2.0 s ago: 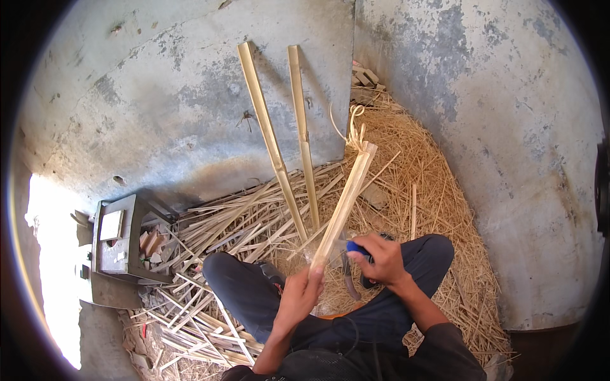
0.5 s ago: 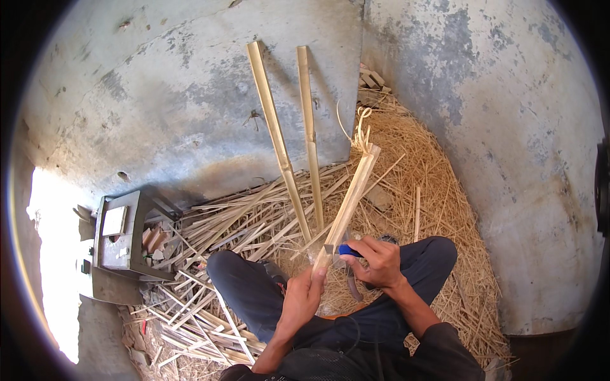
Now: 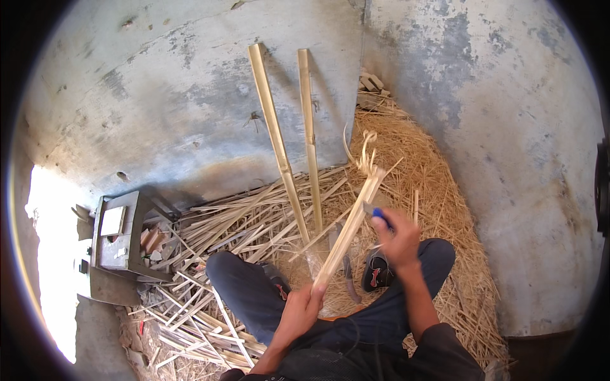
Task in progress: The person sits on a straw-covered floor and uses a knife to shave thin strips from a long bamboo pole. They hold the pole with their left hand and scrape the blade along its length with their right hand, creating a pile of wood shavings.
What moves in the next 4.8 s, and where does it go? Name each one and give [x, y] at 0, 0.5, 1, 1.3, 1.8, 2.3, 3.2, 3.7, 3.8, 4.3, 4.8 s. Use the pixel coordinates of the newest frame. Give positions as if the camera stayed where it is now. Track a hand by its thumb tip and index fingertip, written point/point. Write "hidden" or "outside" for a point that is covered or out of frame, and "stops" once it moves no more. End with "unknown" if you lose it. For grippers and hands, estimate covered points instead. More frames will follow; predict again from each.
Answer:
bamboo strip with curled shavings at its tip: [348, 233] [339, 231] [349, 219] [347, 220] [344, 235] [339, 242] [345, 214] [344, 212] [343, 214] [340, 215] [342, 220]
blue-handled knife: [377, 213] [388, 217] [357, 245] [361, 235] [381, 208] [401, 204] [343, 264] [341, 262] [340, 263] [340, 258] [351, 241]
left hand: [321, 284]/[319, 299] [316, 285]/[316, 301] [324, 274]/[323, 291] [323, 276]/[322, 294] [320, 287]/[319, 304] [312, 291]/[310, 309] [320, 265]/[329, 280] [334, 274]/[329, 266] [333, 272]/[329, 267] [325, 269]/[323, 272] [321, 275]/[319, 281]
right hand: [371, 221]/[377, 211] [380, 221]/[386, 210] [351, 252]/[358, 239] [356, 242]/[363, 231] [374, 216]/[380, 208] [396, 207]/[397, 201] [339, 272]/[344, 257] [337, 271]/[342, 257] [338, 270]/[343, 257] [338, 266]/[344, 253] [345, 251]/[354, 238]

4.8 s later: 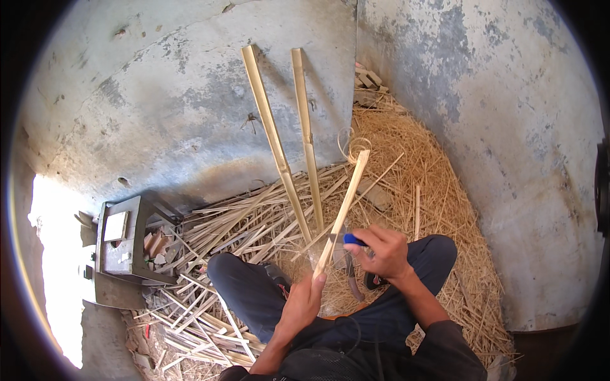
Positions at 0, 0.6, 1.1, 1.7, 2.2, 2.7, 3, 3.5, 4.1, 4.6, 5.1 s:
bamboo strip with curled shavings at its tip: [340, 218] [342, 241] [341, 241] [337, 242] [340, 242] [334, 257] [316, 233] [343, 209] [340, 205] [341, 214] [331, 207]
blue-handled knife: [350, 239] [378, 202] [378, 199] [379, 197] [379, 197] [439, 165] [392, 213] [345, 258] [334, 260] [379, 207] [344, 260]
left hand: [321, 274]/[319, 280] [322, 292]/[321, 300] [320, 294]/[319, 304] [319, 291]/[315, 306] [318, 293]/[317, 309] [309, 303]/[309, 317] [304, 282]/[302, 286] [329, 270]/[317, 263] [326, 265]/[326, 273] [323, 274]/[323, 288] [321, 267]/[317, 270]
right hand: [343, 250]/[353, 237] [374, 208]/[383, 198] [372, 205]/[382, 195] [374, 203]/[382, 194] [373, 202]/[382, 191] [428, 165]/[432, 165] [389, 217]/[396, 213] [340, 265]/[346, 251] [332, 269]/[337, 254] [373, 219]/[379, 213] [341, 266]/[347, 252]

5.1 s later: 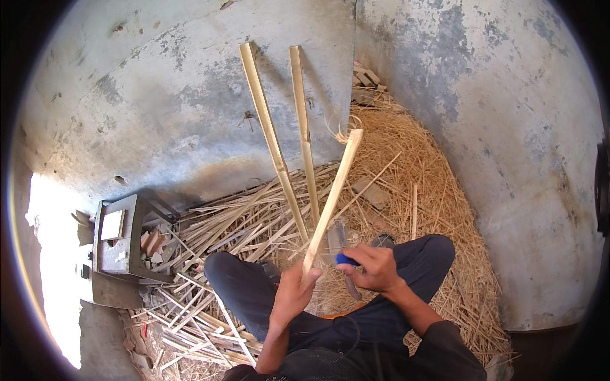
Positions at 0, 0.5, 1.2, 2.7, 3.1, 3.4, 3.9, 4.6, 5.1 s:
bamboo strip with curled shavings at its tip: [329, 206] [339, 203] [350, 213] [342, 210] [338, 234] [337, 241] [340, 240] [345, 235] [344, 235]
blue-handled knife: [342, 259] [336, 261] [380, 212] [346, 245] [369, 211] [377, 202] [384, 199] [397, 199] [397, 198]
left hand: [319, 267]/[315, 269] [330, 264]/[320, 257] [332, 270]/[327, 270] [325, 267]/[319, 269] [317, 285]/[312, 287] [316, 293]/[309, 297] [313, 291]/[309, 303] [316, 286]/[308, 297] [318, 285]/[310, 296]
right hand: [339, 265]/[345, 251] [331, 269]/[339, 255] [370, 224]/[377, 214] [343, 248]/[352, 237] [362, 219]/[370, 209] [373, 208]/[382, 199] [378, 203]/[388, 195] [390, 203]/[400, 194] [388, 202]/[398, 192]

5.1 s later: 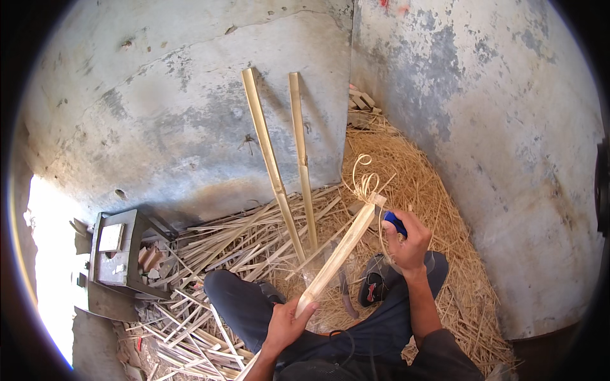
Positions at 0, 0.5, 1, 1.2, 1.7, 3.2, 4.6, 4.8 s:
bamboo strip with curled shavings at its tip: [340, 253] [341, 245] [338, 219] [341, 218] [337, 220] [316, 243] [339, 222] [339, 228]
blue-handled knife: [390, 217] [382, 220] [339, 271] [334, 274] [332, 274] [404, 209] [333, 274] [344, 259]
left hand: [315, 301]/[308, 312] [315, 295]/[314, 308] [324, 281]/[318, 273] [328, 281]/[320, 271] [326, 279]/[321, 275] [298, 294]/[298, 305] [325, 278]/[318, 276] [325, 282]/[317, 284]
right hand: [381, 221]/[391, 212] [378, 225]/[371, 225] [333, 279]/[340, 263] [330, 281]/[335, 266] [330, 280]/[337, 266] [401, 212]/[404, 210] [331, 283]/[336, 268] [340, 265]/[347, 252]

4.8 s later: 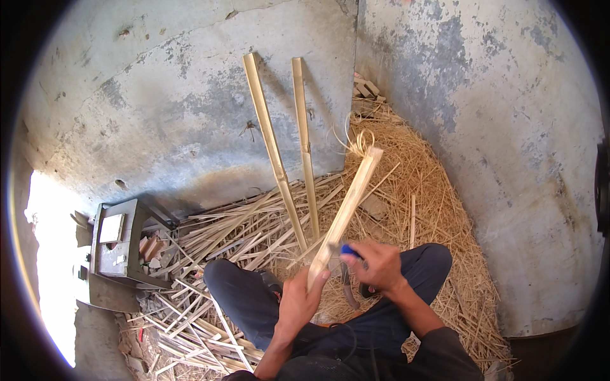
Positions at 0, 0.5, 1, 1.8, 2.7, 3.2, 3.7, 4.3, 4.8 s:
bamboo strip with curled shavings at its tip: [342, 217] [336, 248] [333, 237] [340, 229] [340, 219] [337, 216] [335, 230] [338, 248] [336, 243]
blue-handled knife: [347, 250] [379, 210] [357, 236] [354, 237] [338, 264] [334, 258] [350, 236] [374, 207] [381, 204]
left hand: [326, 273]/[318, 274] [318, 294]/[312, 296] [313, 289]/[312, 299] [322, 282]/[314, 283] [320, 275]/[321, 291] [321, 270]/[320, 282] [317, 281]/[313, 296] [314, 296]/[313, 315] [311, 291]/[307, 307]
right hand: [343, 256]/[350, 243] [375, 215]/[381, 206] [351, 243]/[355, 234] [350, 242]/[357, 232] [333, 271]/[339, 258] [331, 267]/[337, 255] [346, 242]/[355, 232] [368, 211]/[376, 204] [373, 209]/[383, 201]

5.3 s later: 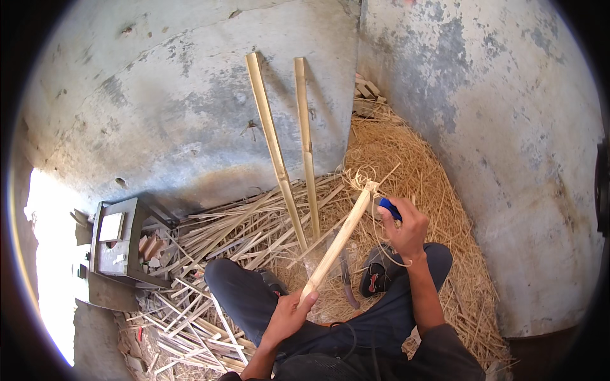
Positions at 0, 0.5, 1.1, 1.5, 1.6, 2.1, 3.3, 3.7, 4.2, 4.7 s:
bamboo strip with curled shavings at its tip: [338, 243] [340, 245] [319, 235] [329, 212] [334, 213] [341, 214] [342, 220] [344, 218] [338, 247] [335, 248]
blue-handled knife: [385, 203] [387, 204] [416, 185] [350, 250] [344, 254] [339, 258] [353, 251] [344, 254] [374, 208] [372, 207]
left hand: [314, 292]/[308, 307] [316, 295]/[314, 305] [304, 286]/[298, 288] [316, 269]/[308, 268] [323, 270]/[313, 267] [329, 271]/[317, 266] [320, 278]/[321, 293] [324, 272]/[322, 289] [318, 294]/[315, 311] [316, 295]/[311, 306]
right hand: [378, 207]/[387, 200] [380, 208]/[390, 199] [411, 188]/[411, 188] [343, 256]/[349, 244] [338, 262]/[343, 248] [334, 266]/[340, 251] [348, 257]/[353, 244] [337, 264]/[344, 251] [369, 213]/[376, 204] [366, 213]/[374, 204]

